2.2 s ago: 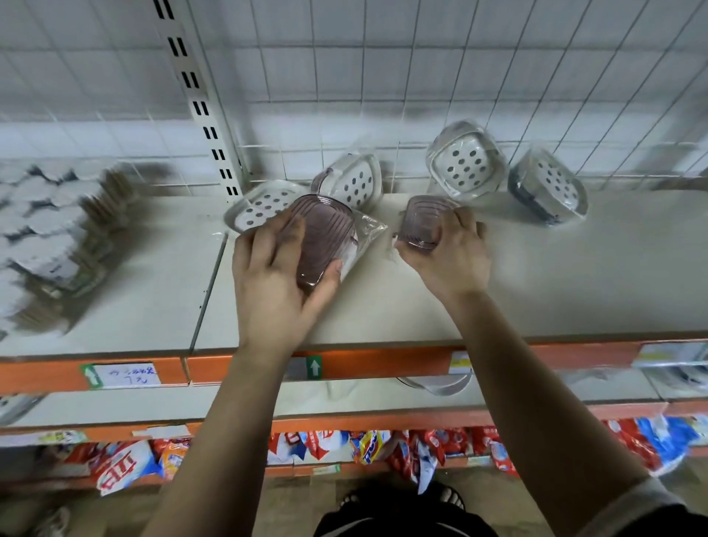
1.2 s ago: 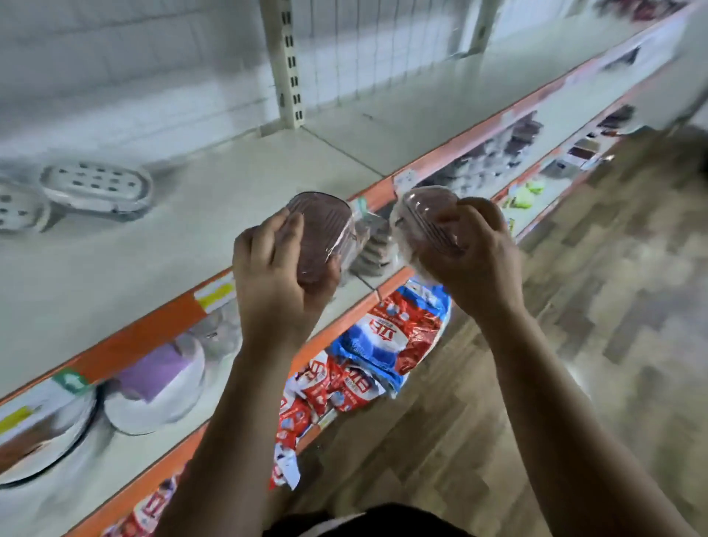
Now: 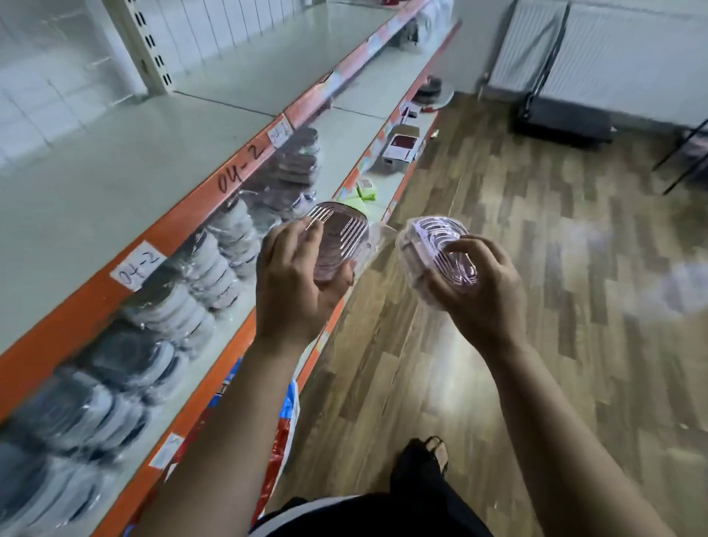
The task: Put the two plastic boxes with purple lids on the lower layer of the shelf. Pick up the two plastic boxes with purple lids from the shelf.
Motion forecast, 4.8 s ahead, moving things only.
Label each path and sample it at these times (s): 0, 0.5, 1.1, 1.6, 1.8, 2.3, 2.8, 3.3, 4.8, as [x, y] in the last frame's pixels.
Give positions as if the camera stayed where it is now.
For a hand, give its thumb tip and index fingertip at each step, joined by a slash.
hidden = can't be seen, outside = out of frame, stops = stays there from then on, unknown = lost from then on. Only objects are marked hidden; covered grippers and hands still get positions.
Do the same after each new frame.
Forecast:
plastic soap box with purple lid: [335, 238] [390, 160] [348, 157] [313, 171] [291, 173] [287, 175] [291, 173] [291, 173] hidden
plastic soap box with purple lid: [439, 257] [457, 155] [392, 132] [362, 143] [358, 148] [337, 148] [299, 149] [315, 134] hidden
left hand: [342, 255]/[311, 226] [394, 173]/[357, 163] [353, 163]/[325, 169] [319, 171]/[298, 183] [297, 168]/[276, 182] [299, 178]/[276, 179] [315, 183]/[295, 182] [329, 178]/[318, 182] outside
right hand: [429, 267]/[446, 253] [451, 165]/[454, 159] [393, 146]/[392, 140] [367, 153]/[361, 149] [362, 157]/[358, 153] [340, 157]/[337, 151] [301, 159]/[298, 152] [336, 158]/[328, 157] outside

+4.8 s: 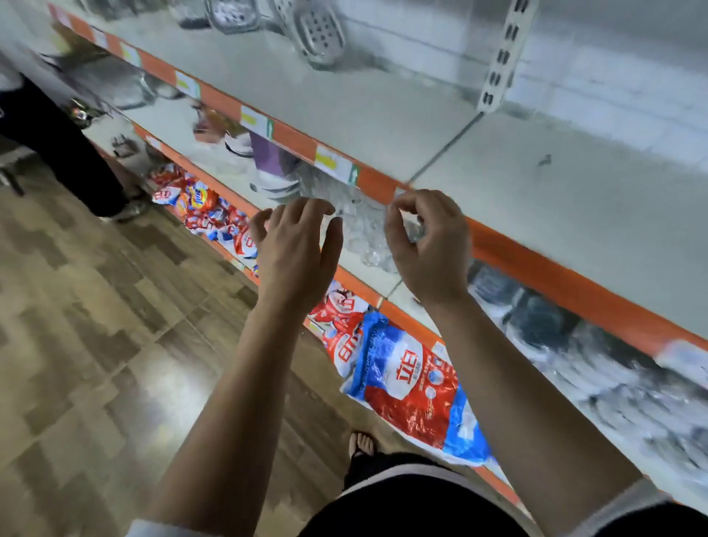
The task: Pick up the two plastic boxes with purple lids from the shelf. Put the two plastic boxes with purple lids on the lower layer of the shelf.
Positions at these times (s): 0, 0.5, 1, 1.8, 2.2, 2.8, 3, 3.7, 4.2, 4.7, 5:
plastic soap box with purple lid: [188, 13] [188, 13] [188, 13] [188, 13] outside [198, 8] [201, 11] outside [198, 21] [193, 9] [193, 20]
plastic soap box with purple lid: [233, 13] [233, 13] [233, 13] [233, 13] [239, 7] [233, 26] [237, 29] [236, 29] [235, 28] [218, 28] [214, 46]
left hand: [332, 218]/[326, 217] [217, 120]/[221, 126] [157, 58]/[164, 61] [171, 3]/[180, 9] [180, 3]/[191, 6] [187, 18]/[197, 17] [188, 28]/[201, 17] outside outside/[189, 7] [172, 7]/[193, 5] [172, 22]/[193, 12]
right hand: [399, 206]/[400, 211] [259, 104]/[264, 112] [186, 45]/[192, 48] outside [212, 14]/[219, 7] [205, 22]/[228, 22] [211, 29]/[231, 23] [211, 29]/[230, 24] [210, 27]/[226, 20] [191, 24]/[209, 21] [183, 44]/[200, 39]

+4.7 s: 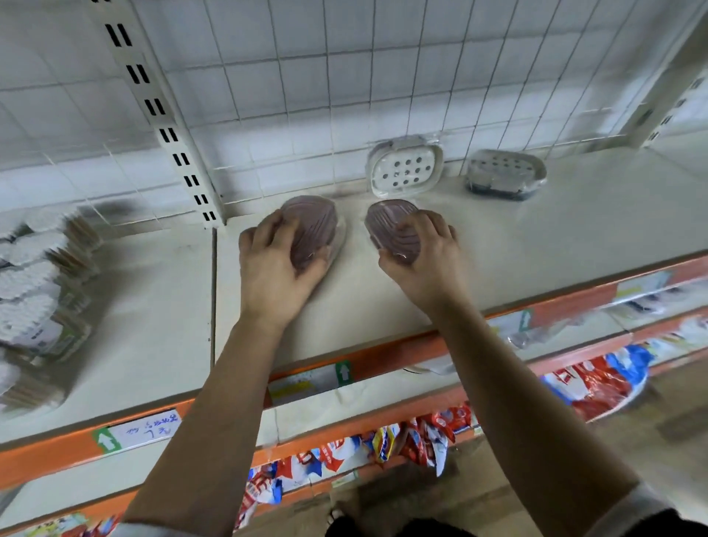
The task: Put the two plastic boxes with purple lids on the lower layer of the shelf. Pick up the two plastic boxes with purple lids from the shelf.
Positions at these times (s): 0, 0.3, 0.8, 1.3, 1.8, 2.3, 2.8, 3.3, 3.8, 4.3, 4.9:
plastic soap box with purple lid: [308, 230] [431, 238] outside outside outside outside outside outside outside outside hidden
plastic soap box with purple lid: [394, 229] [525, 249] outside outside outside outside outside outside outside outside outside
left hand: [323, 250]/[297, 226] [458, 265]/[422, 230] outside outside outside outside outside outside outside outside outside
right hand: [384, 250]/[400, 228] [519, 279]/[533, 254] outside outside outside outside outside outside outside outside outside

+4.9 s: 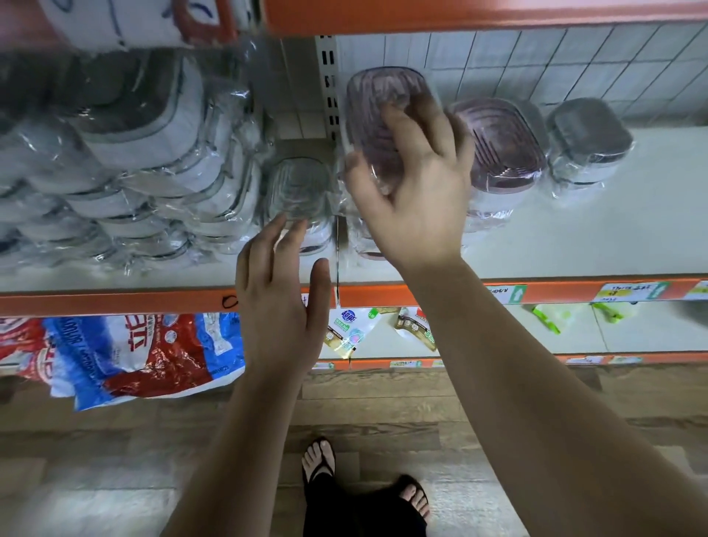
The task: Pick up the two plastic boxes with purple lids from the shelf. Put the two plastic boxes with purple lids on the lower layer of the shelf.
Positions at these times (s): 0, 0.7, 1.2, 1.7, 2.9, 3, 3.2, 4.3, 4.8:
plastic soap box with purple lid: [389, 124] [392, 141] [392, 141] hidden hidden hidden hidden hidden hidden
left hand: [314, 257]/[296, 221] [93, 420]/[97, 348] unknown
right hand: [354, 151]/[382, 116] [263, 356]/[256, 292] unknown

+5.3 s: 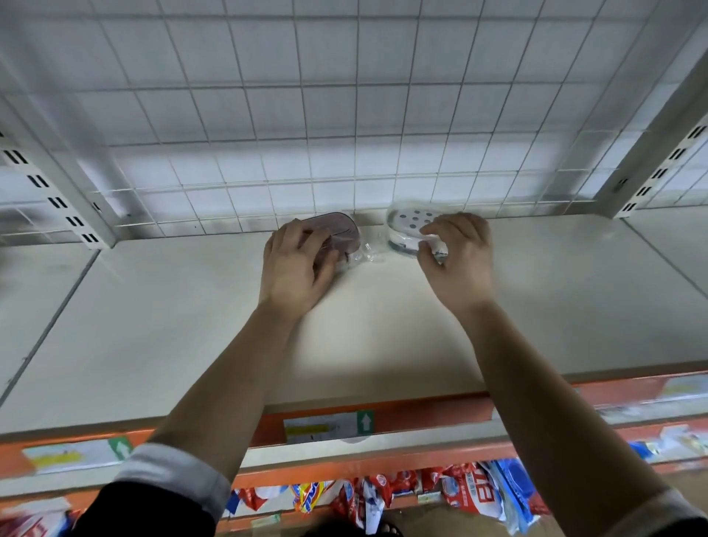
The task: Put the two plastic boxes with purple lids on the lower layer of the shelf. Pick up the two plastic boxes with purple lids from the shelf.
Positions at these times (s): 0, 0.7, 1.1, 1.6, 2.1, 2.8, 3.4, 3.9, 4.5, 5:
plastic soap box with purple lid: [330, 239] [333, 244] [335, 243] [336, 243] [337, 244] [502, 325] outside outside outside outside
plastic soap box with blue lid: [429, 231] [413, 236] [413, 232] [430, 234] [425, 237] [642, 372] outside outside outside outside
left hand: [331, 252]/[325, 236] [334, 253]/[323, 238] [334, 253]/[323, 237] [335, 252]/[324, 239] [348, 263]/[331, 239] [518, 364]/[493, 317] outside outside outside outside
right hand: [428, 243]/[425, 235] [416, 274]/[421, 238] [434, 230]/[428, 207] [458, 235]/[461, 219] [413, 258]/[437, 236] [636, 411]/[662, 390] outside outside outside outside

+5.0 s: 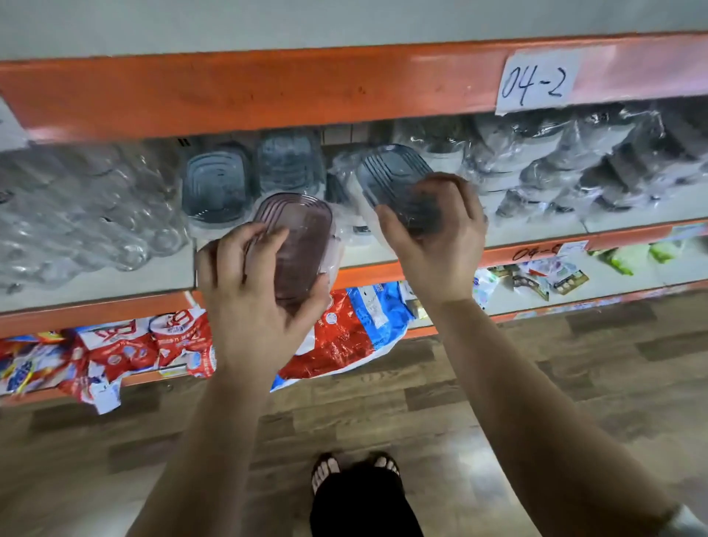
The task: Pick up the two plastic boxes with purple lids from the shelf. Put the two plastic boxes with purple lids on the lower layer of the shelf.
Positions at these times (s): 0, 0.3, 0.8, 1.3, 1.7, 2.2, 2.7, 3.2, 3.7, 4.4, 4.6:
plastic soap box with purple lid: [295, 247] [279, 264] [279, 282] [289, 292] [297, 290] [325, 279] [346, 274] [415, 287] [697, 294] outside outside
plastic soap box with blue lid: [395, 190] [369, 188] [348, 148] [361, 170] [358, 163] [362, 167] [362, 167] [362, 167] hidden hidden hidden
left hand: [321, 262]/[277, 234] [305, 279]/[266, 251] [298, 299]/[264, 268] [309, 311]/[278, 281] [315, 311]/[286, 279] [343, 299]/[313, 268] [364, 294]/[333, 262] [433, 308]/[402, 272] outside/[676, 279] outside outside
right hand: [385, 203]/[412, 194] [358, 203]/[388, 195] [335, 162]/[363, 159] [339, 189]/[365, 180] [348, 192]/[363, 183] [404, 142]/[429, 125] [423, 159]/[425, 149] [505, 216]/[503, 195] outside outside outside

